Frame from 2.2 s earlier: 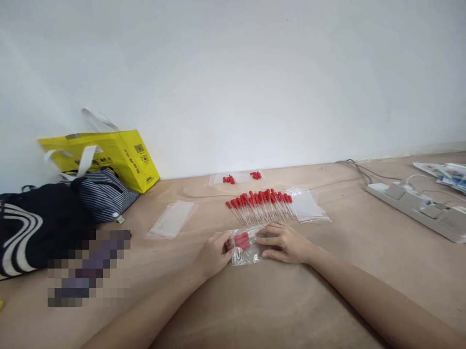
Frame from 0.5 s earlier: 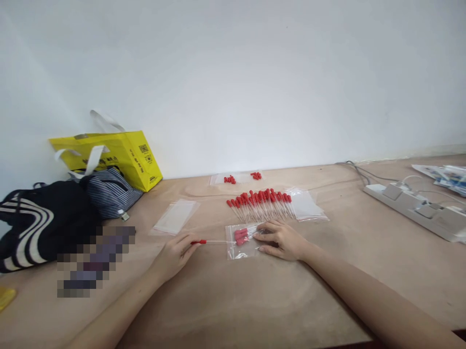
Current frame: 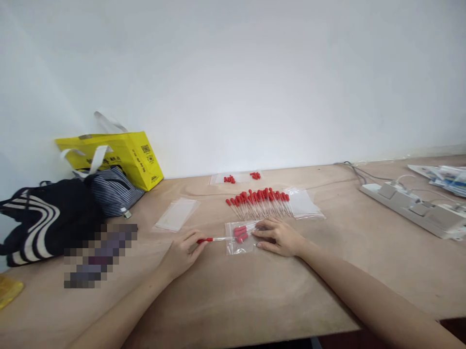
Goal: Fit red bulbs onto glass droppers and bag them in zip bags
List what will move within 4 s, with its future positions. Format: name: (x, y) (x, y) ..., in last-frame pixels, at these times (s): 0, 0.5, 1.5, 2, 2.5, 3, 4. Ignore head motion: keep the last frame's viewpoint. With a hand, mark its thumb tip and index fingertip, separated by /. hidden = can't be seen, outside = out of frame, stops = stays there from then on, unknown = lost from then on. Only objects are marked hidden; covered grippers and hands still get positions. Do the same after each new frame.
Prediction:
glass dropper with red bulb: (216, 239) (239, 235) hidden hidden hidden hidden hidden
glass dropper with red bulb: hidden hidden (233, 209) (230, 210) (223, 214) (219, 216) (227, 239)
left hand: (205, 241)/(209, 241) (233, 238)/(232, 238) (223, 222)/(226, 220) (225, 206)/(229, 205) (217, 211)/(217, 212) (208, 217)/(212, 216) (213, 242)/(220, 240)

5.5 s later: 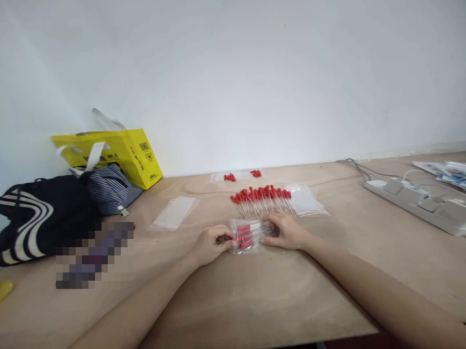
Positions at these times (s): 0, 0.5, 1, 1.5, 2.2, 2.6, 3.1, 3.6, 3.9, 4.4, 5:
clear zip bag of droppers: (251, 236) (248, 235) (248, 235) (248, 234) (248, 235) (242, 249) (213, 236) (226, 219) (225, 220) (225, 216) (221, 212)
left hand: (235, 243)/(234, 244) (234, 241)/(237, 238) (231, 239)/(235, 235) (235, 237)/(230, 240) (230, 219)/(229, 218) (239, 237)/(234, 229) (194, 238)/(192, 236) (220, 244)/(223, 235) (215, 238)/(220, 238) (217, 230)/(216, 234) (227, 226)/(229, 227)
right hand: (263, 243)/(263, 226) (264, 245)/(265, 232) (263, 244)/(265, 232) (263, 240)/(261, 229) (264, 246)/(263, 228) (264, 255)/(258, 234) (263, 256)/(258, 238) (256, 239)/(253, 231) (244, 228)/(246, 230) (242, 225)/(245, 228) (235, 223)/(240, 227)

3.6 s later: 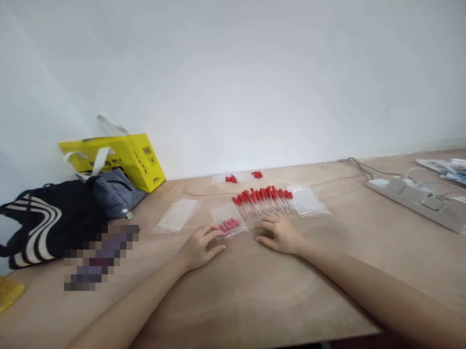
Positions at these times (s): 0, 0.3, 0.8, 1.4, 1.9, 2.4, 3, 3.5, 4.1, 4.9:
clear zip bag of droppers: (228, 220) (225, 221) (226, 216) (223, 213) (223, 214) (224, 215) (214, 205) stops
clear zip bag: hidden hidden hidden hidden hidden hidden hidden (180, 212) (219, 219) (242, 241)
left hand: (223, 244)/(225, 235) (217, 239)/(223, 239) (219, 231)/(219, 235) (229, 227)/(232, 228) (230, 227)/(230, 229) (215, 232)/(211, 234) (211, 216)/(216, 209) (182, 217)/(180, 221) (203, 218)/(209, 218) (237, 238)/(237, 229)
right hand: (258, 239)/(255, 231) (246, 228)/(248, 230) (244, 226)/(247, 228) (237, 224)/(242, 228) (239, 225)/(243, 229) (241, 223)/(244, 228) (259, 232)/(256, 232) (259, 234)/(256, 233) (260, 223)/(256, 219) (259, 235)/(249, 226)

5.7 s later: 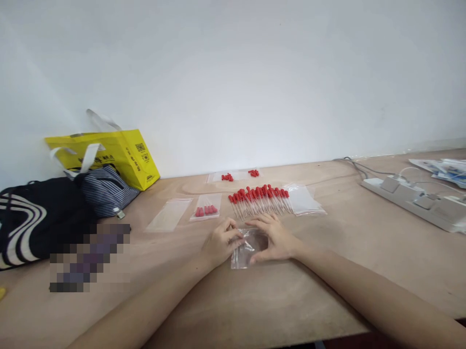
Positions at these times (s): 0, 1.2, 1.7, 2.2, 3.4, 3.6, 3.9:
glass dropper with red bulb: (234, 207) (234, 207) (230, 208) (218, 217) (256, 242) hidden hidden
left hand: (243, 239)/(244, 237) (226, 203)/(233, 195) (223, 199)/(231, 201) (201, 209)/(208, 210) (240, 246)/(238, 243) (237, 246)/(237, 246) (241, 243)/(237, 242)
right hand: (251, 261)/(245, 224) (251, 265)/(244, 225) (251, 264)/(244, 225) (251, 265)/(245, 226) (250, 264)/(242, 228) (253, 263)/(242, 234) (254, 260)/(244, 231)

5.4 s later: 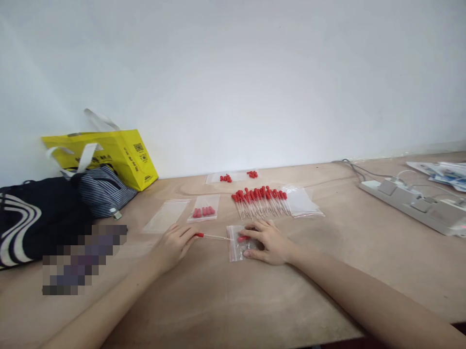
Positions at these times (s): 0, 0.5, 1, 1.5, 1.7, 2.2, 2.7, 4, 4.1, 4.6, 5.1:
glass dropper with red bulb: (212, 237) (236, 238) hidden hidden hidden hidden hidden hidden hidden hidden hidden
glass dropper with red bulb: hidden hidden (237, 205) (237, 205) (237, 205) (239, 204) (210, 223) (215, 231) (221, 233) (248, 238) hidden
left hand: (197, 237)/(200, 238) (226, 239)/(228, 237) (236, 235)/(240, 235) (235, 228)/(238, 220) (233, 202)/(236, 195) (242, 192)/(240, 194) (199, 213)/(198, 211) (203, 225)/(203, 222) (211, 229)/(211, 226) (234, 245)/(239, 244) (234, 242)/(233, 244)
right hand: (246, 258)/(239, 235) (246, 257)/(238, 232) (246, 257)/(239, 231) (248, 259)/(239, 231) (248, 259)/(238, 231) (247, 259)/(239, 231) (248, 259)/(239, 232) (246, 258)/(241, 229) (245, 257)/(241, 229) (251, 255)/(244, 222) (258, 255)/(248, 228)

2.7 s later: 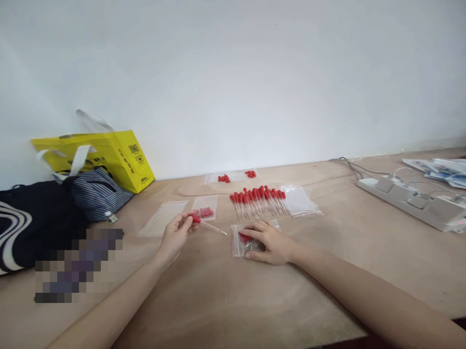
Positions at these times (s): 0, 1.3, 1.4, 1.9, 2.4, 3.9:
glass dropper with red bulb: (208, 225) (214, 232) (220, 234) (247, 239) hidden hidden
glass dropper with red bulb: hidden (236, 207) (236, 207) (236, 207) (236, 207) (207, 228)
left hand: (197, 215)/(196, 213) (202, 227)/(202, 224) (210, 231)/(209, 228) (234, 247)/(239, 246) (233, 243)/(232, 245) (207, 223)/(198, 217)
right hand: (248, 261)/(238, 233) (246, 260)/(240, 230) (245, 259)/(240, 230) (251, 256)/(243, 223) (258, 257)/(248, 229) (257, 254)/(246, 232)

